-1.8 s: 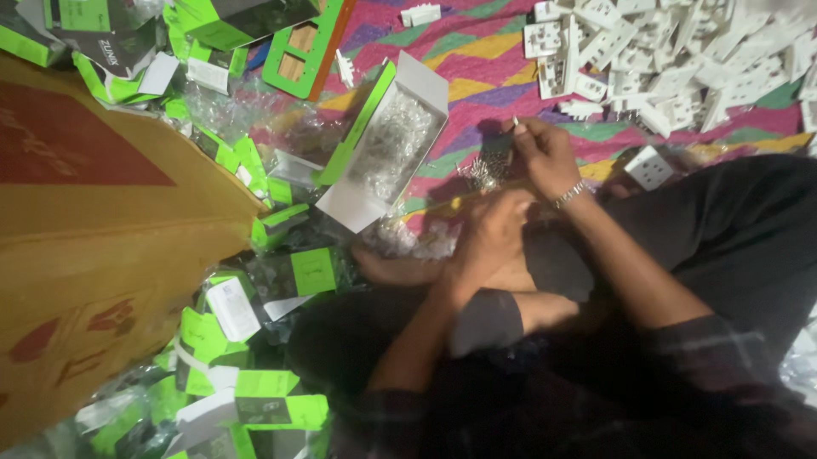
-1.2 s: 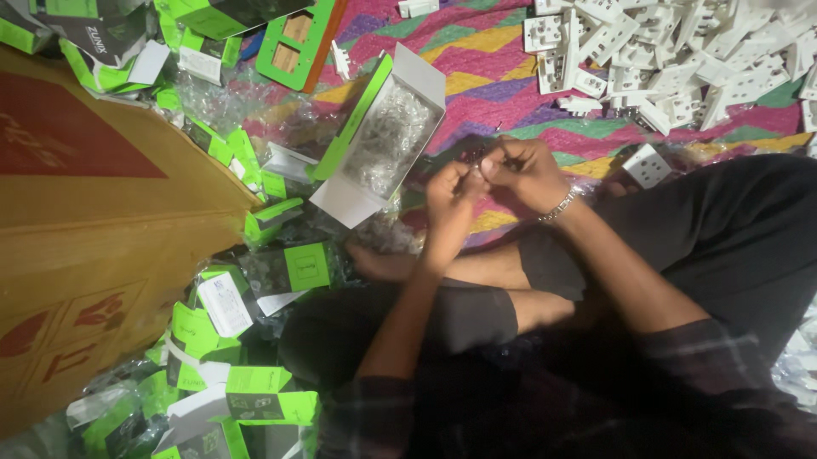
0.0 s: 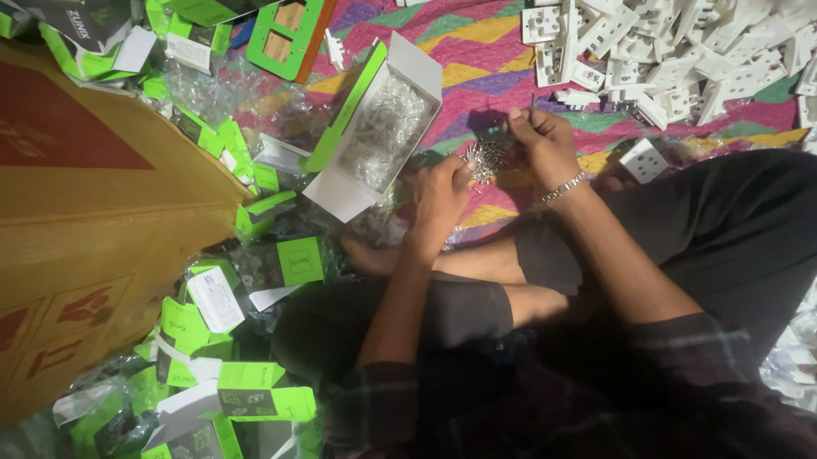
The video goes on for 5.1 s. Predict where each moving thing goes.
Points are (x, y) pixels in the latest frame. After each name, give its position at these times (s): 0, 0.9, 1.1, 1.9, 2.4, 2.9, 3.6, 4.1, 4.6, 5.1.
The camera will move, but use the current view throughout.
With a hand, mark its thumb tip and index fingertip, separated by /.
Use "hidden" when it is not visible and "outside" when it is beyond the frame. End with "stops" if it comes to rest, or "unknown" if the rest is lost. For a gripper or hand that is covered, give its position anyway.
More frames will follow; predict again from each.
thin metal screwdriver: (532, 110) (461, 191) (468, 174) (496, 138) (499, 134) (500, 145) hidden hidden hidden (514, 133)
small clear screw packet: hidden hidden hidden (470, 161) (469, 149) (472, 158) (463, 151) (474, 159) (494, 151) (483, 150)
left hand: (470, 166)/(465, 172) (367, 160)/(366, 160) (372, 155)/(370, 154) (459, 167)/(459, 134) (462, 158)/(453, 124) (478, 164)/(473, 165) (462, 150)/(466, 149) (467, 163)/(470, 146) (490, 162)/(488, 149) (484, 152)/(487, 160)
right hand: (515, 112)/(514, 136) (456, 206)/(451, 192) (458, 187)/(457, 180) (477, 170)/(479, 162) (483, 153)/(481, 159) (482, 148)/(483, 160) (470, 163)/(455, 166) (475, 162)/(471, 173) (512, 128)/(491, 133) (489, 149)/(487, 155)

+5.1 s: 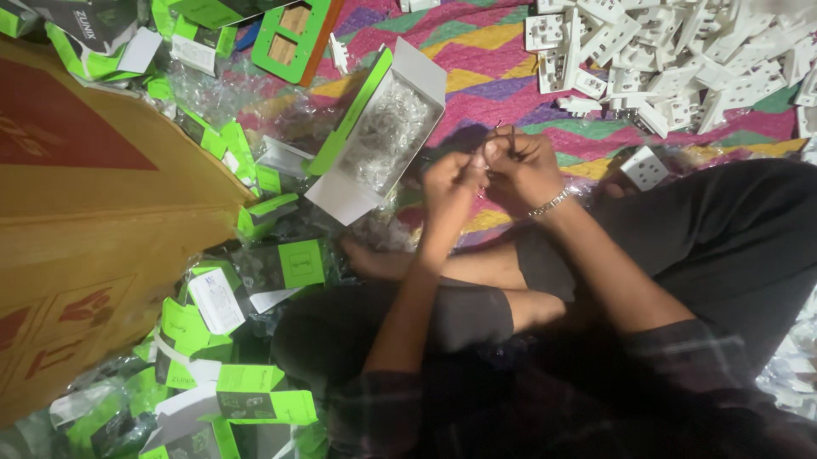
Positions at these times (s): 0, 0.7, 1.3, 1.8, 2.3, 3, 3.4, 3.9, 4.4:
thin metal screwdriver: (512, 140) (529, 129) (545, 119) (541, 116) (533, 141) (521, 177) (496, 173) (524, 154) hidden
small clear screw packet: (481, 157) (480, 176) (465, 178) hidden hidden hidden hidden hidden hidden
small clear screw packet: hidden hidden hidden hidden hidden hidden (407, 152) (493, 165) (501, 167)
left hand: (482, 158)/(485, 167) (471, 173)/(473, 175) (467, 192)/(460, 190) (459, 174)/(458, 167) (415, 229)/(396, 225) (379, 157)/(382, 160) (409, 147)/(406, 147) (493, 171)/(492, 164) (500, 172)/(502, 168)
right hand: (488, 155)/(486, 161) (524, 107)/(520, 132) (523, 108)/(519, 131) (513, 114)/(510, 129) (526, 108)/(527, 107) (515, 190)/(519, 175) (490, 194)/(491, 180) (501, 170)/(499, 166) (510, 170)/(514, 173)

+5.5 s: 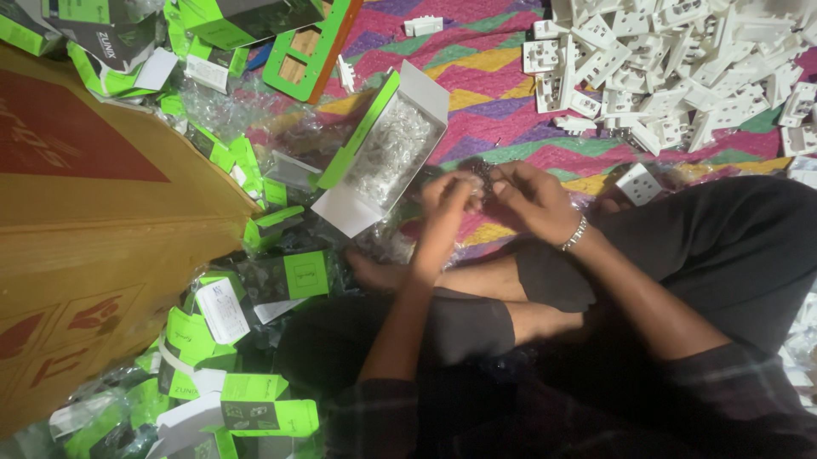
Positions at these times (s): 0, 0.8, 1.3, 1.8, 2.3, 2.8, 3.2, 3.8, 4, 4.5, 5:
thin metal screwdriver: hidden hidden hidden (519, 170) (535, 152) (552, 134) (550, 133) (512, 157) (499, 165) (468, 184) (461, 174)
small clear screw packet: (475, 186) (486, 189) (489, 187) (493, 185) (482, 187) (472, 189) (466, 182) hidden hidden hidden hidden
left hand: (471, 184)/(479, 183) (480, 186)/(483, 177) (557, 237)/(562, 226) (500, 196)/(496, 177) (554, 262)/(557, 255) (474, 192)/(476, 192) (470, 185)/(466, 189) (462, 202)/(460, 204) (399, 237)/(389, 242) (382, 156)/(376, 145) (385, 159)/(381, 163)
right hand: (498, 189)/(495, 180) (496, 199)/(493, 188) (518, 156)/(514, 156) (500, 184)/(497, 188) (570, 120)/(562, 134) (537, 132)/(533, 151) (532, 133)/(527, 151) (578, 112)/(568, 129) (468, 246)/(444, 230) (463, 194)/(451, 172) (454, 184)/(449, 173)

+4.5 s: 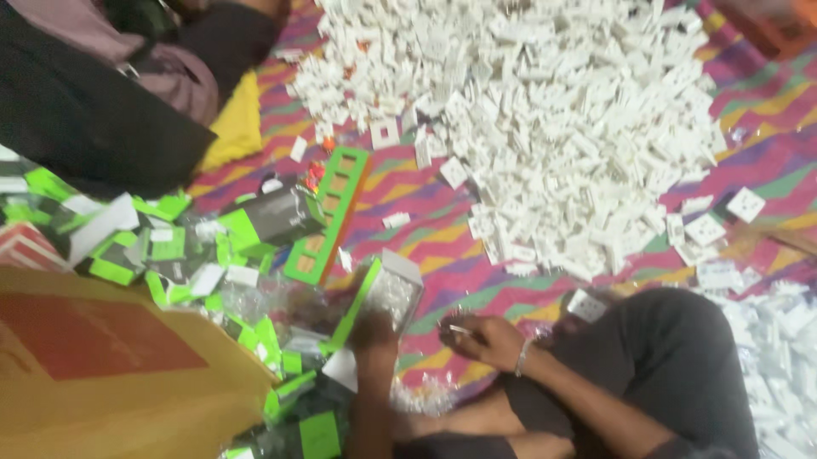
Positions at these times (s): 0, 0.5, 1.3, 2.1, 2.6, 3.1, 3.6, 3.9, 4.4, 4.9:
small clear screw packet: hidden hidden (461, 329) (455, 332) (457, 333) (459, 333) (480, 325) (470, 324) (455, 323) (450, 326)
left hand: (385, 317)/(379, 308) (388, 319)/(384, 323) (459, 335)/(459, 329) (457, 330)/(460, 325) (520, 376)/(526, 365) (462, 333)/(472, 336) (483, 331)/(482, 334) (489, 375)/(492, 368) (454, 328)/(453, 321) (447, 332)/(447, 322)
right hand: (457, 340)/(443, 322) (449, 332)/(443, 322) (468, 326)/(469, 326) (463, 335)/(455, 336) (492, 278)/(486, 284) (462, 330)/(450, 331) (479, 313)/(483, 332) (517, 251)/(510, 266) (470, 280)/(476, 289) (470, 281)/(473, 294)

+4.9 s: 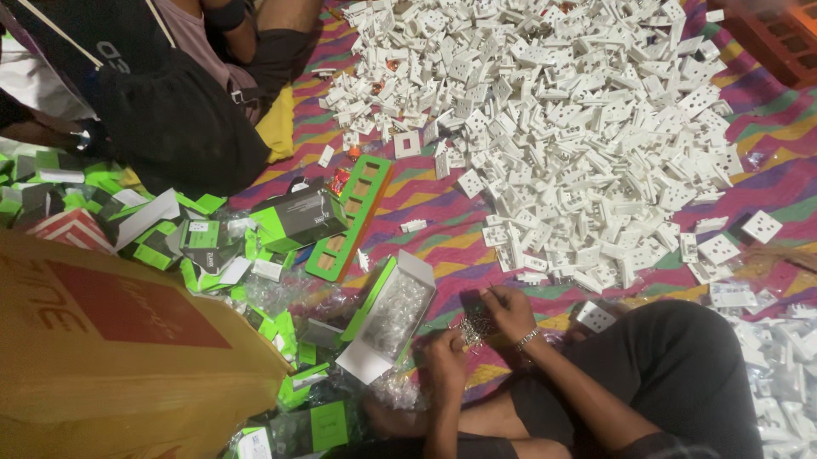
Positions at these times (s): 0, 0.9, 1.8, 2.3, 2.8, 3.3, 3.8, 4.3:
thin metal screwdriver: hidden hidden hidden (496, 305) (487, 318) stops
right hand: (484, 292)/(486, 304) (483, 293)/(484, 303) (473, 331)/(465, 318) (488, 320)/(492, 328) (480, 332)/(484, 341) (475, 336)/(476, 339) (472, 335)/(474, 343) (480, 334)/(480, 331)

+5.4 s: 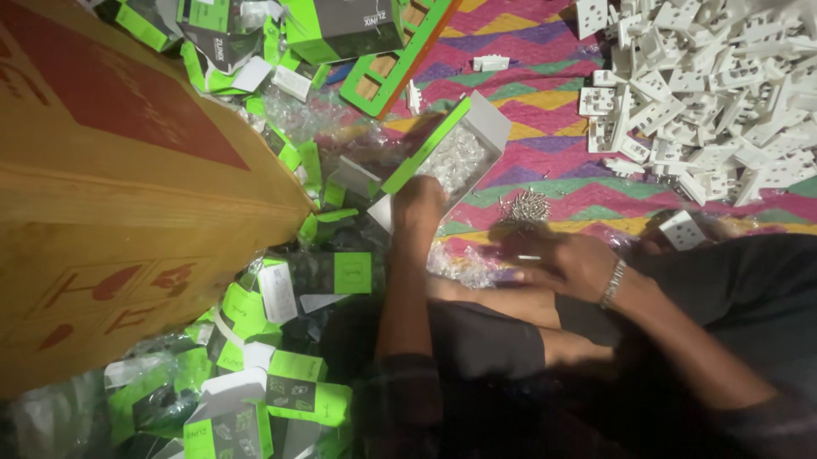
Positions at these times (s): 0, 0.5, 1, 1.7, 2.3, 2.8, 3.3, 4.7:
thin metal screwdriver: (529, 258) hidden hidden hidden (569, 201) hidden hidden hidden
small clear screw packet: hidden (501, 215) (517, 207) (542, 220) (533, 208) (530, 206) (544, 202) hidden
left hand: (438, 191)/(435, 195) (496, 210)/(495, 204) (517, 206)/(522, 202) (533, 229)/(547, 221) (528, 210)/(531, 206) (531, 205)/(538, 220) (543, 204)/(533, 221) (475, 254)/(475, 239)
right hand: (523, 277)/(499, 253) (521, 227)/(517, 219) (542, 208)/(535, 212) (538, 208)/(536, 203) (541, 209)/(538, 213) (532, 205)/(529, 214) (546, 200)/(547, 207) (518, 218)/(522, 213)

